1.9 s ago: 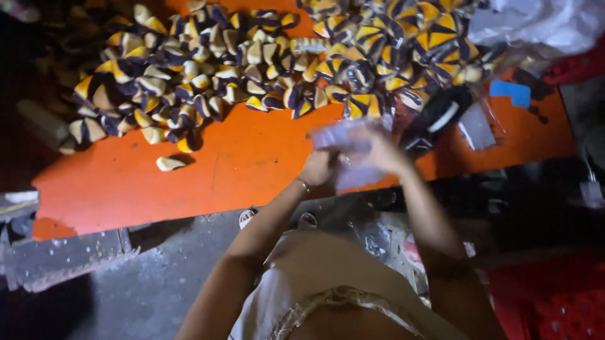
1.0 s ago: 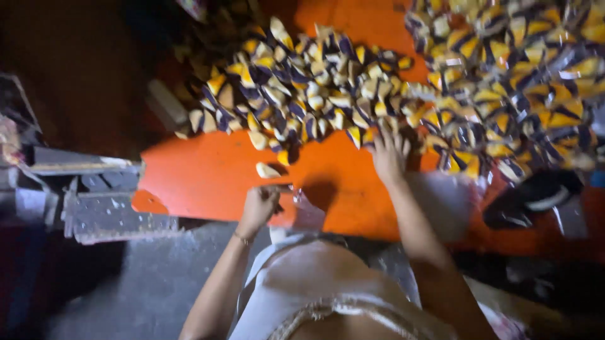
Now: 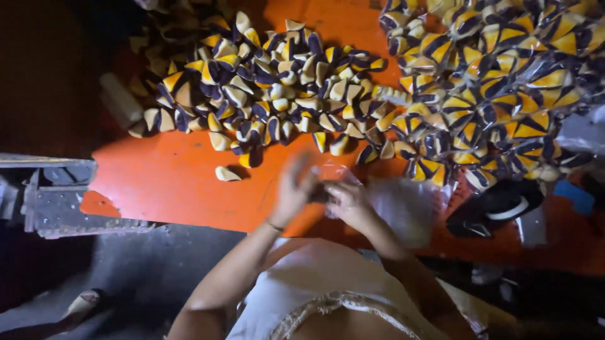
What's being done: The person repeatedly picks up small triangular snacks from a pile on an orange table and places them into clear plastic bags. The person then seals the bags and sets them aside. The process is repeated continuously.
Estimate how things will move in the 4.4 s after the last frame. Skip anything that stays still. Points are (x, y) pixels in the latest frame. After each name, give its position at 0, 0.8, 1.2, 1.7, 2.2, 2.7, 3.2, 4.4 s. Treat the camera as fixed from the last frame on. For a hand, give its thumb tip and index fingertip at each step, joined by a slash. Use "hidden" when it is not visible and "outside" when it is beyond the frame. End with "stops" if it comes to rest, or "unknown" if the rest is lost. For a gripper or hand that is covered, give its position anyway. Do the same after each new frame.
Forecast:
clear plastic bag: (338, 184) (298, 206) (272, 192) (284, 204) (280, 188) (297, 199) (313, 195) (288, 243)
yellow and purple triangular snack: (308, 152) (280, 223) (253, 210) (272, 221) (260, 208) (281, 226) (299, 213) hidden
yellow and purple triangular snack: (367, 154) (356, 157) (352, 156) (274, 191) (251, 182) (266, 203) (287, 187) hidden
yellow and purple triangular snack: (339, 144) (339, 144) (339, 144) (339, 144) (338, 145) (338, 145) (337, 176) hidden
left hand: (321, 193)/(328, 191) (281, 196)/(282, 201) (258, 181)/(260, 190) (294, 204)/(292, 199) (267, 181)/(265, 181) (278, 201)/(278, 197) (302, 193)/(294, 181) (306, 228)/(308, 225)
right hand: (338, 206)/(331, 200) (352, 159)/(361, 148) (348, 163)/(350, 146) (285, 201)/(280, 185) (323, 162)/(313, 149) (345, 152)/(330, 145) (339, 180)/(341, 162) (294, 245)/(290, 241)

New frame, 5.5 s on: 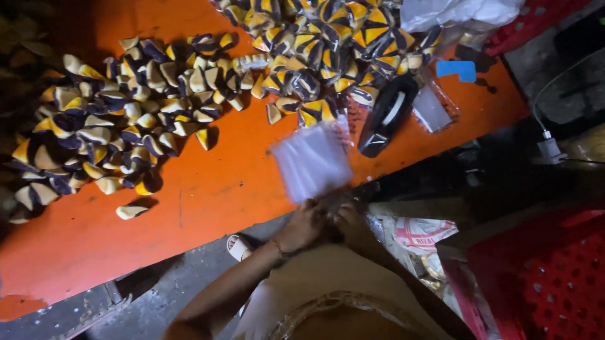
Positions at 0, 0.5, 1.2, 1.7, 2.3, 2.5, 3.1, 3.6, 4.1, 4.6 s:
clear plastic bag: (329, 215) (355, 182) (326, 192) hidden hidden hidden hidden hidden hidden hidden
clear plastic bag: hidden hidden hidden (304, 163) (210, 215) (183, 227) (195, 195) (210, 163) (245, 179) (205, 191)
yellow and purple triangular snack: (202, 138) (202, 138) (202, 138) (202, 138) (202, 138) (206, 134) (184, 169) (165, 198) stops
yellow and purple triangular snack: hidden hidden hidden hidden hidden hidden (195, 122) (214, 156) (240, 201) (195, 211)
left hand: (330, 214)/(327, 211) (348, 168)/(346, 153) (312, 168)/(309, 166) (293, 168)/(291, 162) (185, 212)/(189, 207) (158, 219)/(166, 213) (177, 203)/(187, 196) (228, 171)/(226, 169) (223, 170)/(223, 168) (190, 186)/(193, 188)
right hand: (330, 218)/(333, 216) (379, 129)/(385, 130) (322, 194)/(325, 172) (302, 166)/(301, 157) (194, 161)/(201, 140) (201, 139)/(198, 123) (202, 135)/(194, 121) (244, 172)/(240, 170) (250, 196)/(244, 187) (248, 120)/(262, 113)

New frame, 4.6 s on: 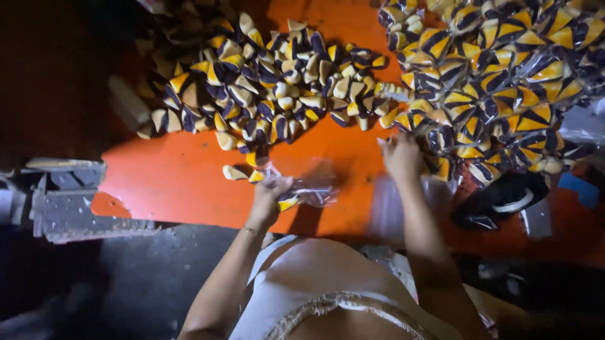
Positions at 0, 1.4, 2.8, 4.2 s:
clear plastic bag: (304, 189) (314, 184) (274, 172) (397, 260)
yellow and purple triangular snack: (287, 202) (301, 205) (256, 192) hidden
yellow and purple triangular snack: hidden (366, 134) (246, 167) hidden
yellow and purple triangular snack: hidden (357, 155) (334, 153) hidden
left hand: (295, 179)/(294, 180) (302, 178)/(299, 179) (263, 166)/(261, 166) (406, 252)/(398, 247)
right hand: (368, 143)/(382, 142) (365, 149)/(372, 137) (328, 160)/(345, 150) (404, 263)/(407, 265)

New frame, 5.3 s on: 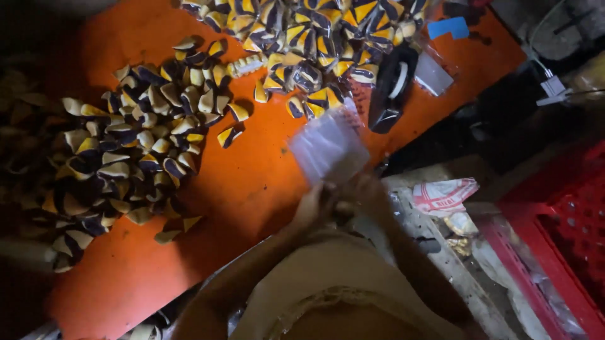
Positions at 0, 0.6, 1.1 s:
clear plastic bag: (340, 205) (368, 164) (351, 173)
left hand: (337, 196)/(334, 191) (358, 151)/(355, 135) (320, 165)/(323, 167)
right hand: (354, 184)/(358, 189) (380, 143)/(383, 138) (354, 176)/(352, 159)

